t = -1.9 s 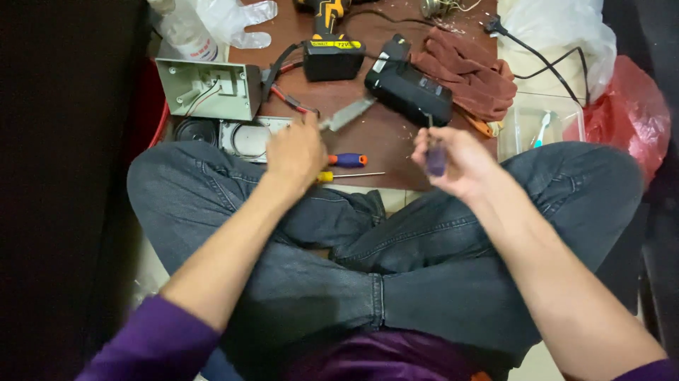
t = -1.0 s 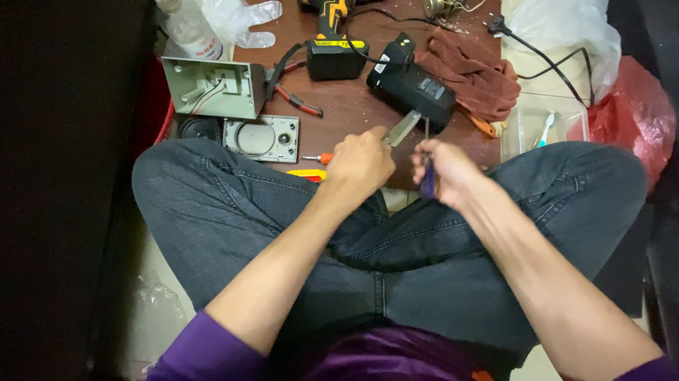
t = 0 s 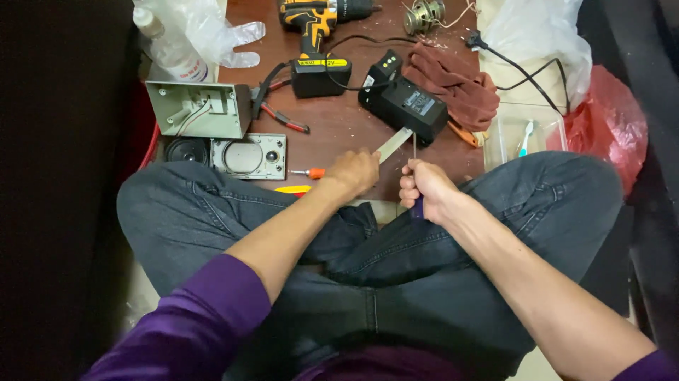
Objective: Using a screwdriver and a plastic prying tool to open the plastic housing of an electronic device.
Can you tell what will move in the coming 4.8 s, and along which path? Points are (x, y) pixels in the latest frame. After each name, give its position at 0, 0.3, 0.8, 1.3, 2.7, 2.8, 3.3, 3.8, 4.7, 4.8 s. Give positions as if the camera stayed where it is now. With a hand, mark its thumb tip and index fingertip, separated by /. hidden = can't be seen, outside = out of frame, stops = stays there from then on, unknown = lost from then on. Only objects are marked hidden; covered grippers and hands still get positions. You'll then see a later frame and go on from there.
black plastic speaker: (403, 103) (403, 103) (403, 103) (403, 103) (408, 105) (404, 106) (387, 127) (376, 138) (364, 135) (364, 135)
purple-handled screwdriver: (416, 176) (419, 176) (423, 171) (427, 170) (379, 184) (379, 184) (364, 193) (364, 187) (368, 181) (366, 176)
metal knife (prying blade): (380, 155) (390, 147) (396, 149) (395, 150) (366, 154) (338, 138) (306, 148) stops
left hand: (384, 152)/(370, 162) (389, 150)/(375, 151) (407, 153)/(387, 161) (407, 155)/(390, 161) (367, 153)/(351, 160) (342, 142)/(329, 152) (394, 169)/(377, 188) (368, 191)/(371, 193) (362, 196)/(360, 199) (361, 186)/(358, 191)
right hand: (409, 165)/(405, 170) (414, 165)/(411, 169) (418, 161)/(415, 166) (421, 157)/(425, 159) (399, 124)/(428, 99) (400, 125)/(427, 100) (388, 132)/(410, 124) (388, 139)/(411, 119) (381, 172)/(401, 121) (383, 172)/(401, 120)

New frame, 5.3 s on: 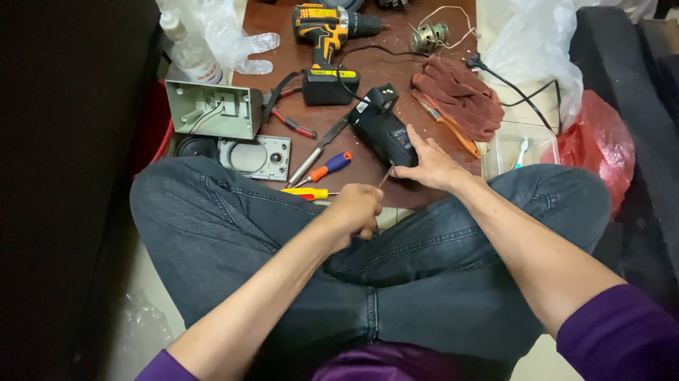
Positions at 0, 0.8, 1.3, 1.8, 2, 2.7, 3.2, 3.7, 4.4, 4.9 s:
black plastic speaker: (383, 129) (381, 132) (380, 133) (382, 133) (378, 134) (390, 119) (401, 138) (409, 132) (422, 122) (422, 124)
purple-handled screwdriver: (376, 190) (370, 194) (353, 185) (365, 195) (363, 195) (365, 186) (359, 185) (365, 198) (360, 193) (378, 191)
left hand: (382, 196)/(386, 199) (366, 202)/(367, 207) (343, 191)/(340, 194) (367, 197)/(360, 207) (364, 199)/(356, 210) (369, 179)/(362, 201) (355, 187)/(347, 218) (369, 192)/(366, 208) (356, 199)/(358, 228) (371, 205)/(372, 203)
right hand: (390, 175)/(408, 127) (389, 177)/(406, 129) (388, 180)/(406, 126) (389, 179)/(406, 126) (386, 181)/(403, 126) (449, 97)/(403, 122) (446, 106)/(396, 127) (422, 109)/(404, 126) (436, 101)/(427, 117) (428, 108)/(420, 128)

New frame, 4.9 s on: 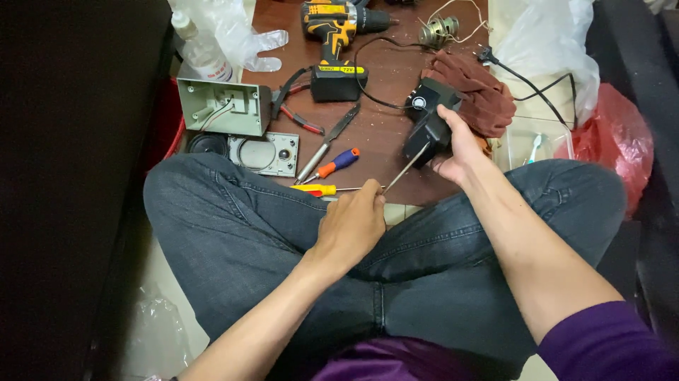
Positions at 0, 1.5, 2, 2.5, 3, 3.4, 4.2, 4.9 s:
purple-handled screwdriver: (386, 188) (394, 182) (404, 181) (379, 174) (370, 170) (368, 170) (359, 154) (360, 178)
left hand: (378, 203)/(380, 200) (383, 200)/(384, 195) (408, 178)/(420, 175) (378, 179)/(383, 185) (372, 175)/(379, 182) (373, 171)/(371, 187) (355, 154)/(347, 175) (364, 180)/(352, 197)
right hand: (437, 105)/(429, 125) (433, 107)/(434, 121) (441, 108)/(446, 125) (420, 111)/(437, 118) (410, 115)/(437, 121) (396, 128)/(405, 136) (397, 129)/(408, 143) (389, 131)/(406, 142)

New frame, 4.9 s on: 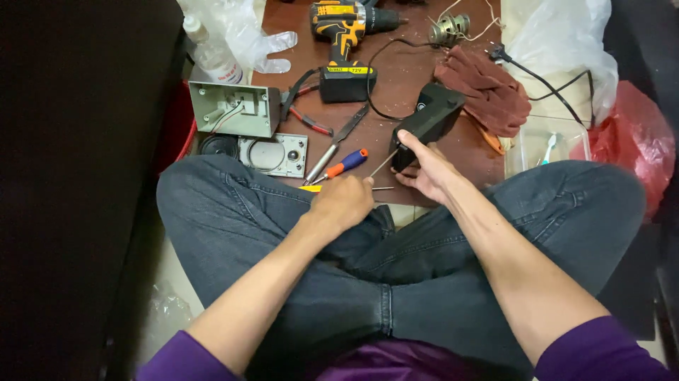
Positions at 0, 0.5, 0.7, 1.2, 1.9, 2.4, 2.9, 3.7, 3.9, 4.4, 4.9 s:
black plastic speaker: (428, 124) (428, 123) (422, 129) (418, 143) (420, 142) (420, 141) (427, 156) (418, 147) stops
purple-handled screwdriver: (368, 179) (367, 182) (364, 192) (345, 176) (342, 165) (311, 183) (354, 171) (357, 176) (361, 178) (361, 171) (368, 166)
left hand: (372, 181)/(360, 198) (369, 185)/(364, 191) (361, 196)/(362, 203) (345, 176)/(340, 184) (345, 161)/(337, 174) (306, 177)/(295, 193) (353, 180)/(358, 166) (345, 190)/(352, 193) (357, 192)/(358, 200) (355, 177)/(363, 171) (369, 185)/(365, 187)
right hand: (397, 132)/(415, 143) (399, 128)/(414, 142) (421, 127)/(428, 147) (394, 172)/(402, 136) (384, 164)/(411, 134) (384, 156)/(411, 136) (422, 172)/(426, 140) (414, 165)/(415, 142) (412, 171)/(411, 146) (416, 166)/(417, 137) (410, 167)/(413, 140)

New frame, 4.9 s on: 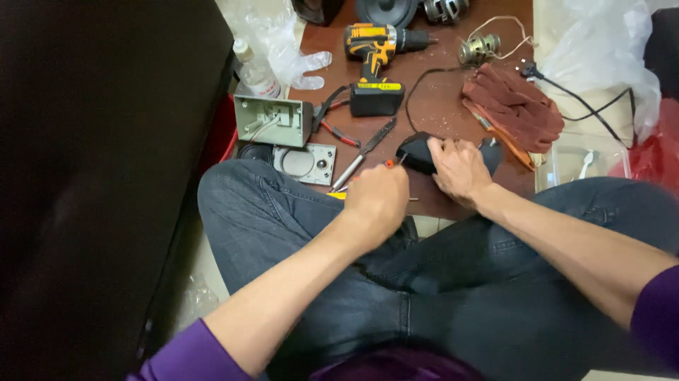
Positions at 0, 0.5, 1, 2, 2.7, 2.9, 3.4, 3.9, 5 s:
black plastic speaker: (449, 155) (456, 153) (450, 156) (454, 153) (458, 151) (445, 162) (450, 154) (456, 182) (440, 156)
purple-handled screwdriver: (395, 171) (394, 171) (404, 189) (417, 180) (404, 182) (394, 200) (388, 186) (378, 191) (368, 186)
left hand: (394, 189)/(390, 191) (388, 188)/(391, 188) (405, 198)/(398, 199) (422, 205)/(421, 206) (409, 179)/(415, 172) (399, 199)/(401, 190) (389, 196)/(386, 188) (381, 200)/(381, 189) (363, 195)/(369, 181)
right hand: (437, 176)/(441, 149) (442, 172)/(449, 146) (440, 177)/(441, 152) (442, 175)/(446, 149) (444, 172)/(451, 148) (434, 186)/(446, 144) (432, 155)/(454, 119) (430, 183)/(457, 145) (421, 165)/(445, 115)

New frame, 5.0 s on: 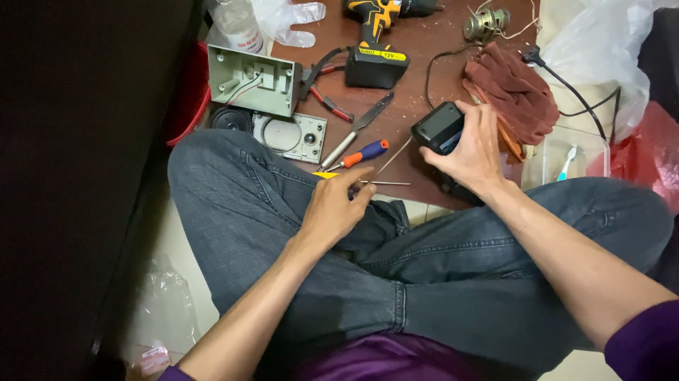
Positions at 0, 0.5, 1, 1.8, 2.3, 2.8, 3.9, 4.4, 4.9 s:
black plastic speaker: (448, 146) (457, 156) (450, 155) (461, 157) (465, 164) (459, 171) (450, 175) stops
purple-handled screwdriver: (373, 177) (382, 186) (393, 173) (402, 145) (415, 154) (409, 172) (388, 154) (369, 176) (375, 174)
left hand: (369, 187)/(373, 170) (368, 195)/(380, 187) (385, 179)/(383, 181) (396, 149)/(404, 147) (408, 168)/(408, 169) (400, 195)/(407, 170) (368, 148)/(368, 156) (361, 180)/(376, 172) (366, 181)/(381, 172)
right hand: (425, 154)/(459, 102) (438, 174)/(462, 119) (430, 171)/(461, 122) (456, 124)/(471, 100) (453, 118)/(448, 107) (441, 127)/(436, 119) (423, 133)/(421, 125) (413, 140)/(411, 135) (417, 136)/(416, 132)

